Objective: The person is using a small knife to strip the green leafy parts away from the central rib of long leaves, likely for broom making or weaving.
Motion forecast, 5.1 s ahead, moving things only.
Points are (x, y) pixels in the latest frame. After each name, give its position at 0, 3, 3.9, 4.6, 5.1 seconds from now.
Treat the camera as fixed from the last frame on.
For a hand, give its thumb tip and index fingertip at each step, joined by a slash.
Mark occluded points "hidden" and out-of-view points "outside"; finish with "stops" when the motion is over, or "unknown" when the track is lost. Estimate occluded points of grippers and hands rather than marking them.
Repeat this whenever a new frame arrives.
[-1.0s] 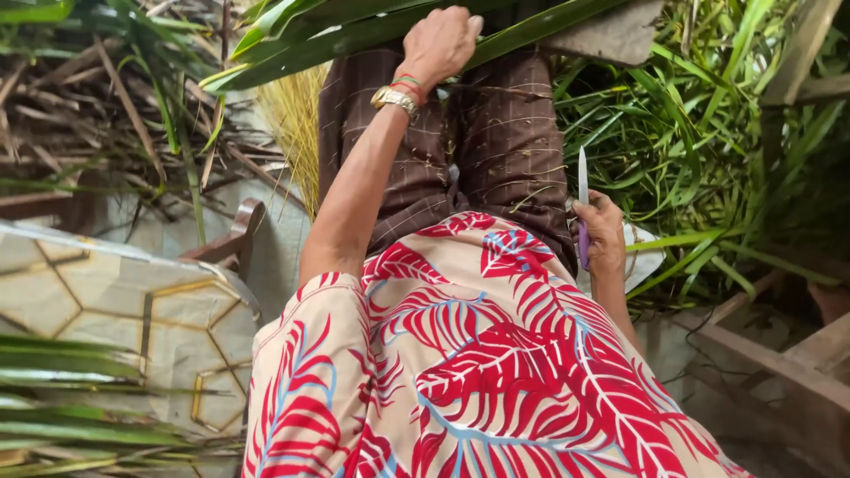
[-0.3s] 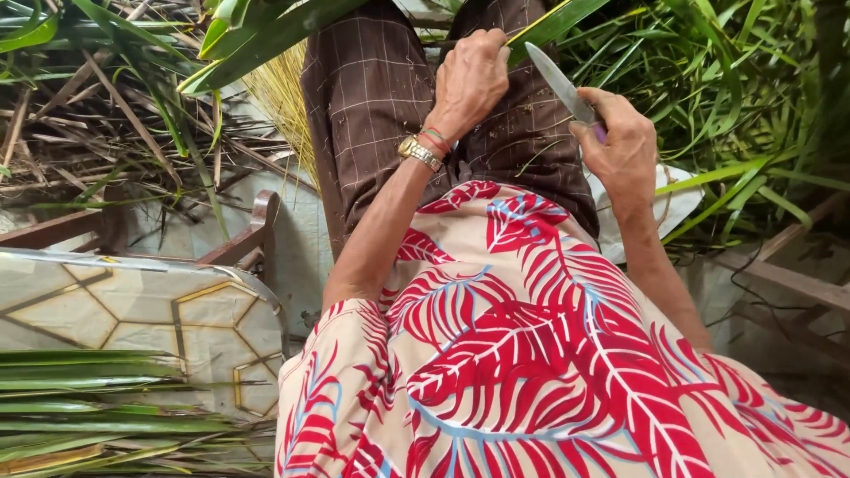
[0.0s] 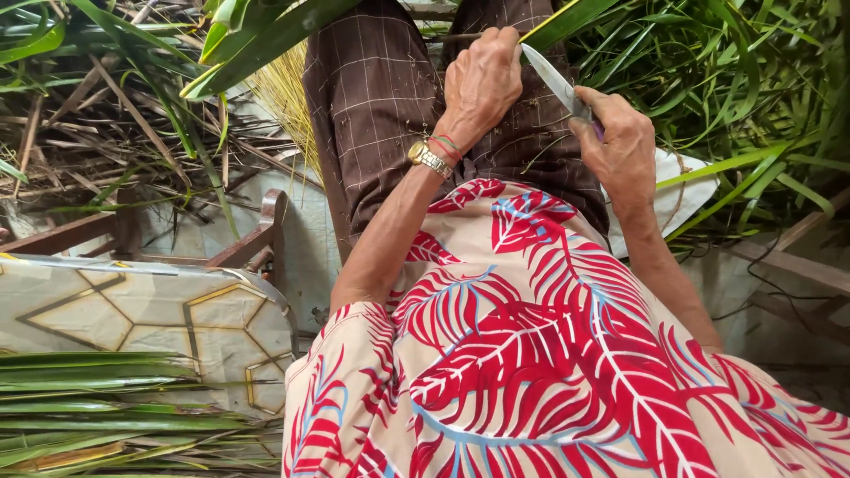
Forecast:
small knife with purple handle: (574, 102) (792, 160) (578, 58) (635, 87) (652, 96)
long palm leaf with yellow rib: (574, 16) outside outside (680, 42) (729, 52)
left hand: (517, 46)/(506, 55) (405, 13)/(409, 43) (426, 35)/(426, 35) (625, 69)/(620, 75) (713, 79)/(722, 77)
right hand: (574, 125)/(577, 87) (780, 105)/(797, 97) (549, 74)/(538, 46) (626, 62)/(628, 49) unknown

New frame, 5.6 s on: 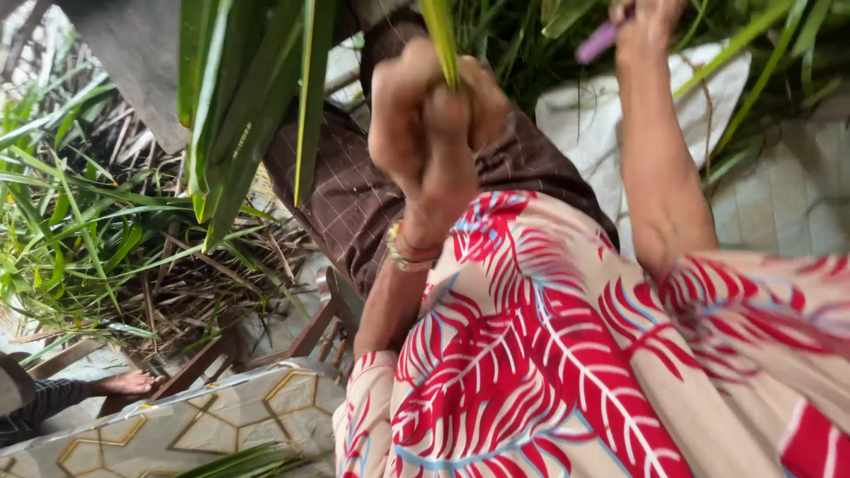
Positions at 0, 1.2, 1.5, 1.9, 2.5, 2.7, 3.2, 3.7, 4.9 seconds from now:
small knife with purple handle: (608, 32) (486, 76) (485, 75) (527, 49) (563, 15) (569, 8) outside outside hidden
long palm leaf with yellow rib: (438, 27) (484, 28) (486, 25) (503, 35) (504, 60) (494, 70) (474, 73) (462, 82) (234, 56)
left hand: (448, 92)/(465, 81) (471, 63)/(472, 71) (462, 73)/(470, 67) (475, 96)/(476, 101) (419, 182)/(422, 184) (396, 204)/(399, 204) (340, 243)/(341, 249) (296, 274)/(299, 278) (202, 287)/(206, 286)
right hand: outside (489, 89)/(479, 52) (481, 85)/(478, 54) (511, 22)/(519, 11) outside outside outside outside unknown

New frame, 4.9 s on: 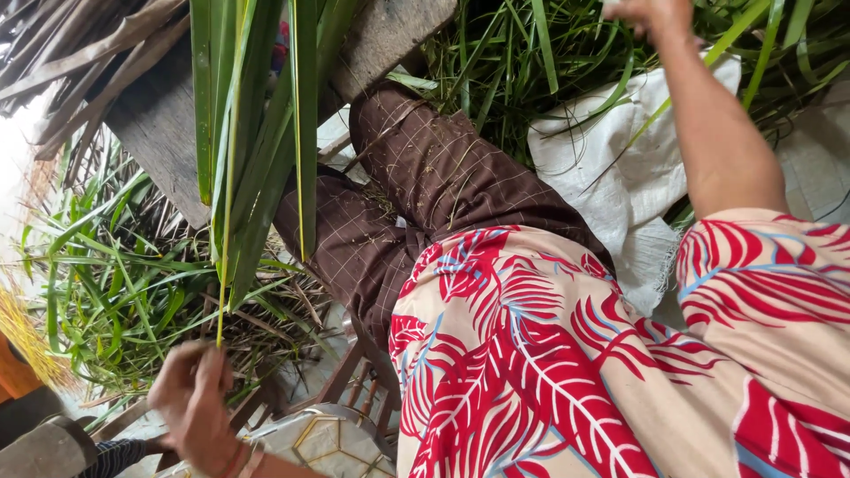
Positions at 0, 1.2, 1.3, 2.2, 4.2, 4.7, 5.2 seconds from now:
small knife with purple handle: hidden (421, 138) (420, 134) (468, 75) hidden hidden hidden
long palm leaf with yellow rib: (231, 146) (428, 78) (428, 78) (447, 79) (408, 183) (117, 325) (153, 282)
left hand: (218, 351)/(222, 349) (419, 139)/(408, 147) (420, 139)/(410, 147) (428, 165)/(423, 172) (271, 395)/(267, 393) (197, 418)/(189, 410) (291, 229)/(274, 234)

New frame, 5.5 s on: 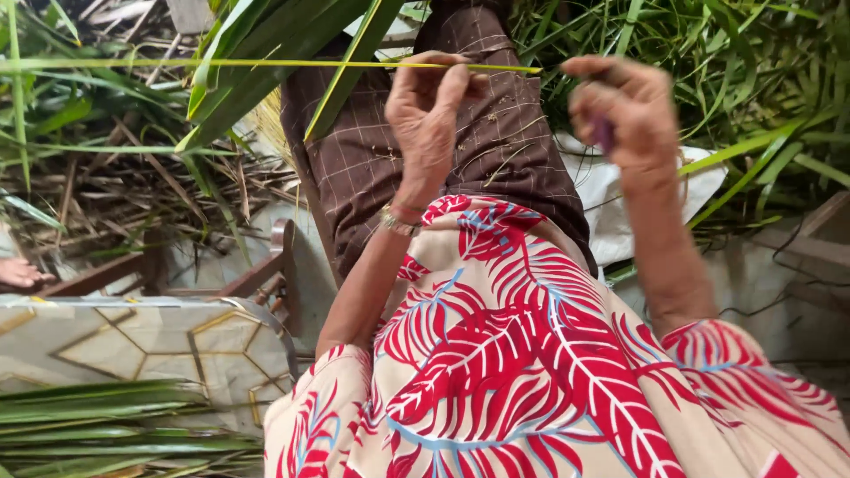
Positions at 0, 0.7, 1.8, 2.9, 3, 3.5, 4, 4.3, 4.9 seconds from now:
small knife with purple handle: (603, 126) (559, 83) (656, 75) (641, 85) (690, 68) (538, 131) (600, 92) (665, 90) (622, 107)
long palm leaf with yellow rib: (252, 62) (386, 191) (392, 205) (400, 224) (392, 223) (396, 215) (385, 231) (370, 220) (296, 149)
left hand: (463, 70)/(457, 62) (483, 113)/(476, 109) (473, 130)/(473, 134) (490, 144)/(492, 151) (475, 141)/(473, 150) (495, 125)/(497, 129) (483, 152)/(475, 160) (480, 166)/(488, 161) (236, 153)/(237, 127)
right hand: (575, 90)/(570, 69) (556, 65)/(545, 53) (655, 37)/(655, 20) (672, 19)/(656, 19) (720, 16)/(710, 7) (528, 113)/(523, 89) (622, 39)/(613, 34) (682, 42)/(673, 40) (626, 67)/(620, 71)

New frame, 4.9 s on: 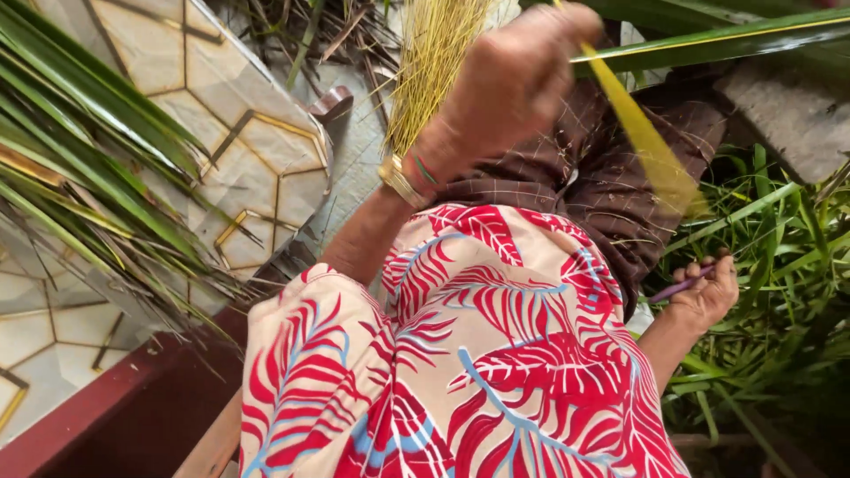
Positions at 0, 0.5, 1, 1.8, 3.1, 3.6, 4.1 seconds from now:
small knife with purple handle: (697, 276) (697, 273) (698, 268) (680, 190) (695, 186) outside outside
long palm leaf with yellow rib: (757, 37) (757, 37) (757, 37) (730, 76) (822, 121) outside (764, 138)
left hand: (567, 47)/(598, 31) (394, 43)/(395, 38) (499, 46)/(503, 31) (633, 108)/(626, 103) (677, 138)/(660, 143) (641, 160)/(622, 171) (590, 105)/(571, 113)
right hand: (729, 256)/(722, 254) (723, 253)/(715, 253) (724, 243)/(717, 244) (673, 205)/(686, 186) (681, 194)/(704, 184) (849, 212)/outside outside

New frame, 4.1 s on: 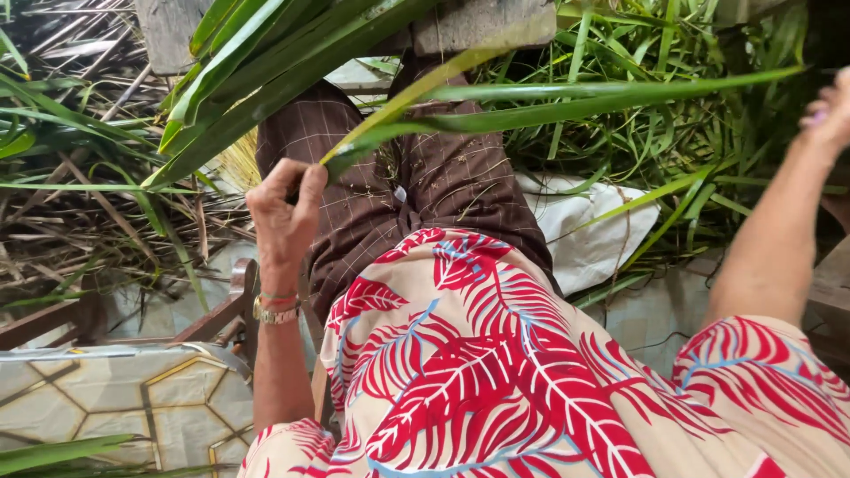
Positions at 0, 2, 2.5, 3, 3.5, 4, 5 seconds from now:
small knife with purple handle: (817, 114) hidden (535, 142) (672, 110) (510, 121) (511, 130) (567, 87)
long palm leaf with yellow rib: (458, 66) (582, 46) (503, 43) (470, 47) (522, 70) (524, 82) (511, 105)
left hand: (322, 169)/(322, 182) (549, 113)/(556, 127) (513, 71)/(518, 73) (475, 97)/(481, 101) (504, 119)/(512, 126) (505, 121)/(506, 137) (414, 211)/(409, 223)
right hand: (832, 69)/(832, 71) (648, 32)/(661, 24) (545, 104)/(514, 125) (714, 53)/(737, 42) (516, 143)/(511, 111) (511, 140)/(507, 113) (574, 53)/(571, 69)

